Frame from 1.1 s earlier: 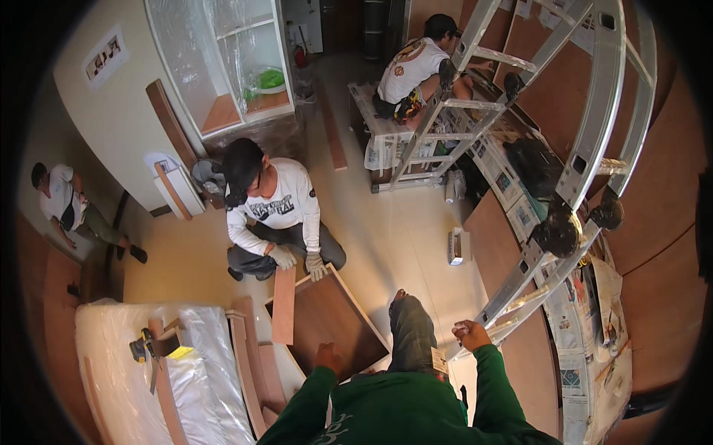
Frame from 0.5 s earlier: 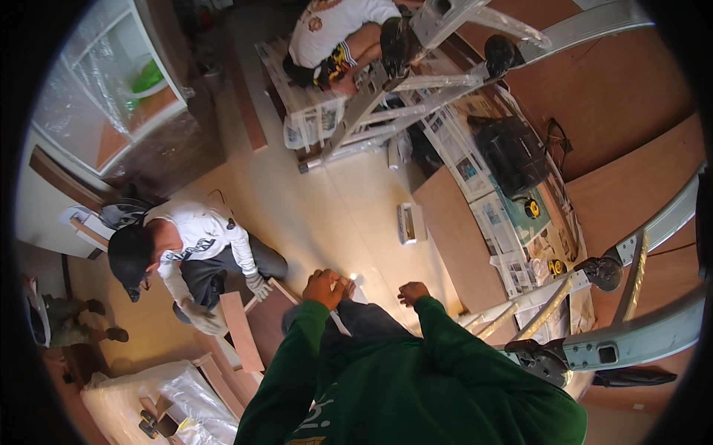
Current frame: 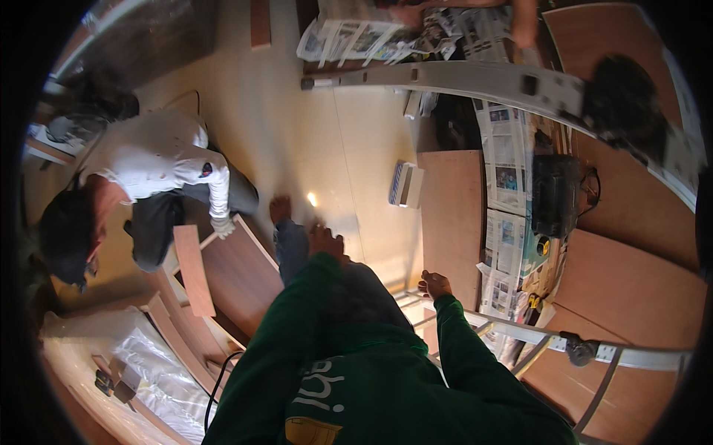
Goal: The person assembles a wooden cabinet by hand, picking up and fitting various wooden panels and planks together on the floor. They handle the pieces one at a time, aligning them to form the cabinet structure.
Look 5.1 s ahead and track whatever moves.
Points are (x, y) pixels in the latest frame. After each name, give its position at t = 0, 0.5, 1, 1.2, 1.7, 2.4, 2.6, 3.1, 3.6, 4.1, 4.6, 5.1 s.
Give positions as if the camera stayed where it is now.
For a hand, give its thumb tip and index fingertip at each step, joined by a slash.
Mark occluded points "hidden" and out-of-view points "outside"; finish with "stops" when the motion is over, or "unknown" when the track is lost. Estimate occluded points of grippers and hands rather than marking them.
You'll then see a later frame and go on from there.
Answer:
small blue and white cardboard box: (405, 185) (405, 185) (409, 184) (404, 182) (380, 163) (380, 163) (380, 163) (380, 163) (380, 163) (380, 163) hidden hidden
long plywood cabinet unit with dividers: (451, 228) (451, 228) (451, 228) (451, 228) (451, 228) (451, 228) (447, 217) (447, 211) (439, 221) (437, 225) (406, 235) (399, 245)
left hand: (346, 258)/(336, 236) (351, 221)/(345, 215) (372, 219)/(369, 209) (370, 221)/(366, 213) (383, 220)/(376, 215) (385, 228)/(376, 227) (382, 228)/(373, 227) (369, 226)/(360, 226) (363, 225)/(353, 224) (360, 228)/(349, 227) (360, 232)/(351, 229) (350, 228)/(348, 227)
right hand: (423, 272)/(420, 279) (402, 220)/(414, 218) (400, 192)/(410, 194) (395, 187)/(398, 189) (414, 173)/(429, 170) (473, 191)/(490, 196) (466, 189)/(481, 191) (465, 190)/(473, 197) (456, 196)/(464, 203) (440, 208)/(449, 217) (426, 217)/(435, 220) (421, 225)/(429, 221)

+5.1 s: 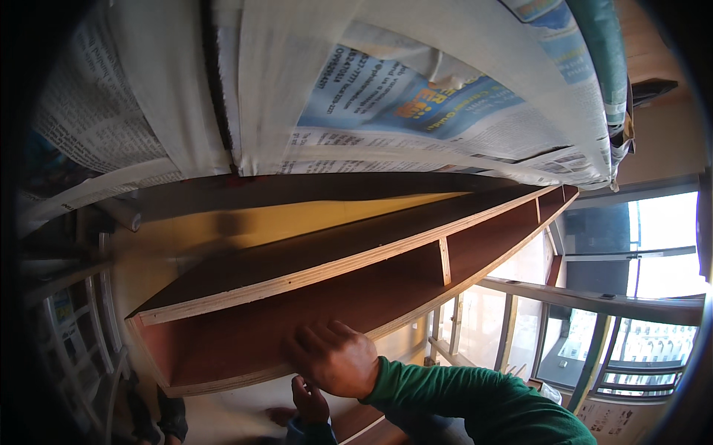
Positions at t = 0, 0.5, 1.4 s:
long plywood cabinet unit with dividers: (345, 289) (352, 300) (303, 276)
right hand: (302, 365)/(291, 343) (310, 377)/(300, 358) (305, 348)/(312, 336)

